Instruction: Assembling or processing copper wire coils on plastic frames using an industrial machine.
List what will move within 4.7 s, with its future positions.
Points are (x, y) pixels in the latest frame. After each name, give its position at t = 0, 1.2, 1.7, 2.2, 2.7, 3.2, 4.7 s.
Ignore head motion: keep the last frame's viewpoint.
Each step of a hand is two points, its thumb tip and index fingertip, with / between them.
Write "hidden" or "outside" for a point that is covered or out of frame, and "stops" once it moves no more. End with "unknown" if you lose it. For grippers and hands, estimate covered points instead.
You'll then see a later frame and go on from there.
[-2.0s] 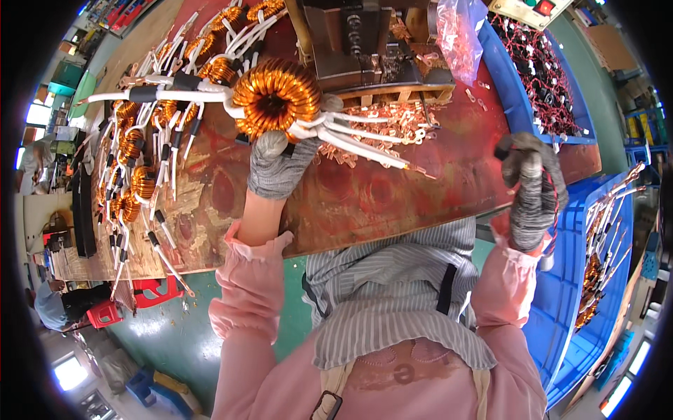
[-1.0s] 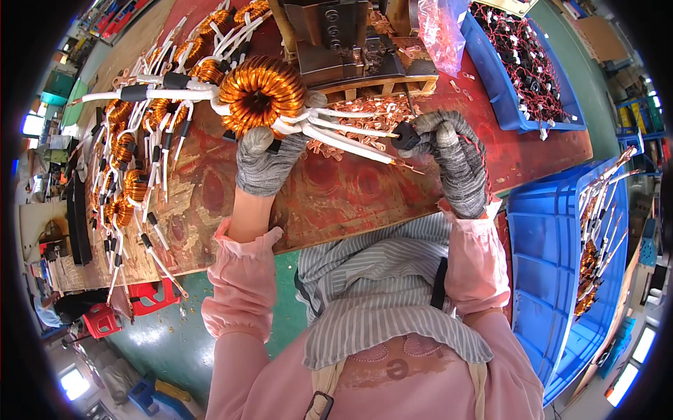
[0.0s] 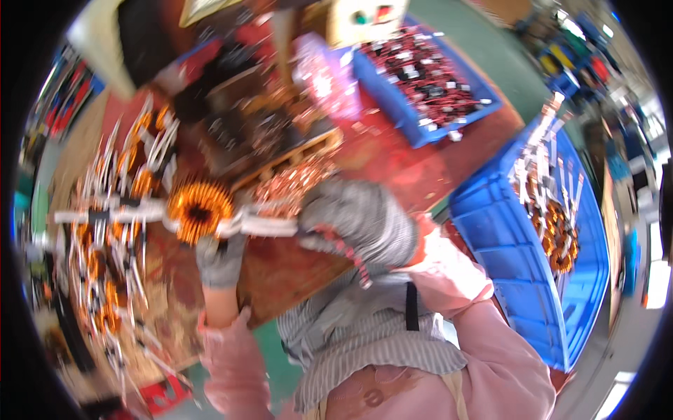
copper toroidal coil with white leads: (200, 212) (194, 212) (151, 217) (165, 213) (171, 216) (176, 220) (161, 182)
black ring sensor with red wires: (303, 224) (249, 225) (194, 227) (210, 224) (221, 231) (227, 236) (200, 185)
copper ring terminal: hidden hidden hidden hidden (281, 188) (275, 205) (257, 154)
left hand: (205, 227)/(218, 208) (176, 256)/(202, 195) (147, 260)/(152, 199) (159, 245)/(172, 195) (166, 252)/(173, 194) (173, 265)/(178, 208) (163, 212)/(164, 170)
right hand: (312, 236)/(312, 223) (307, 215)/(283, 206) (312, 198)/(312, 187) (316, 196)/(315, 192) (296, 187)/(288, 179) (287, 199)/(276, 193) (266, 126)/(265, 124)

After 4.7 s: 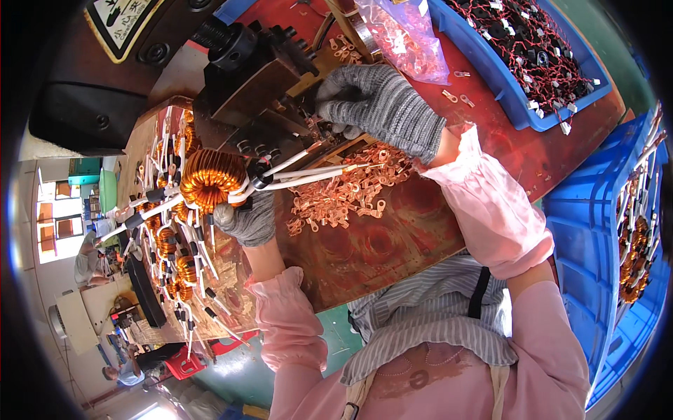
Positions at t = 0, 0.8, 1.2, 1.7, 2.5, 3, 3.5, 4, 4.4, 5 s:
black ring sensor with red wires: (259, 175) (257, 190) (253, 188) (265, 178) (270, 181) (267, 171) (263, 158) (261, 161) (261, 161) (251, 166)
copper ring terminal: (318, 144) (322, 160) (325, 168) hidden hidden hidden hidden hidden hidden hidden
copper ring terminal: hidden hidden hidden hidden (345, 163) (334, 148) (318, 120) (310, 119) (309, 121) (299, 172)
left hand: (220, 213)/(217, 163) (197, 236)/(204, 171) (188, 227)/(217, 169) (200, 215)/(218, 165) (207, 214)/(225, 169) (205, 211)/(217, 170) (207, 203)/(219, 167) (211, 200)/(211, 168) (212, 200)/(212, 167) (201, 209)/(206, 177)
right hand: (324, 110)/(323, 105) (320, 190)/(313, 172) (387, 204)/(379, 190) (388, 206)/(380, 192) (348, 186)/(336, 171) (343, 167)/(330, 154) (327, 117)/(323, 109) (322, 107)/(322, 104) (327, 104)/(328, 98) (347, 79)/(349, 71)

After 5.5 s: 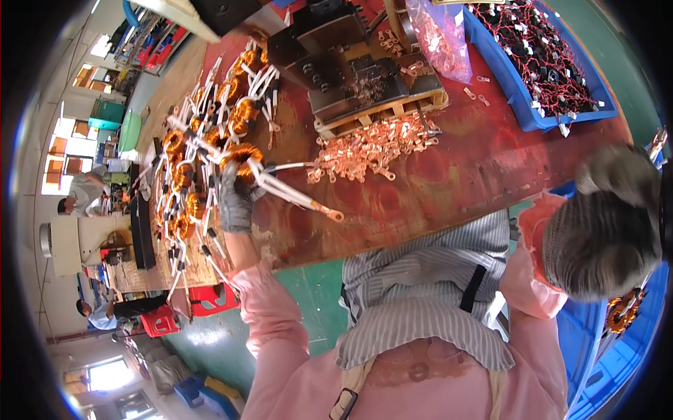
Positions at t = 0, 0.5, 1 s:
gray knit work glove: hidden (329, 267) (440, 177)
left hand: (228, 166)/(238, 159) (323, 262)/(345, 223) (337, 294)/(344, 285)
right hand: (617, 282)/(648, 176) (383, 243)/(387, 213) (495, 126)/(506, 97)

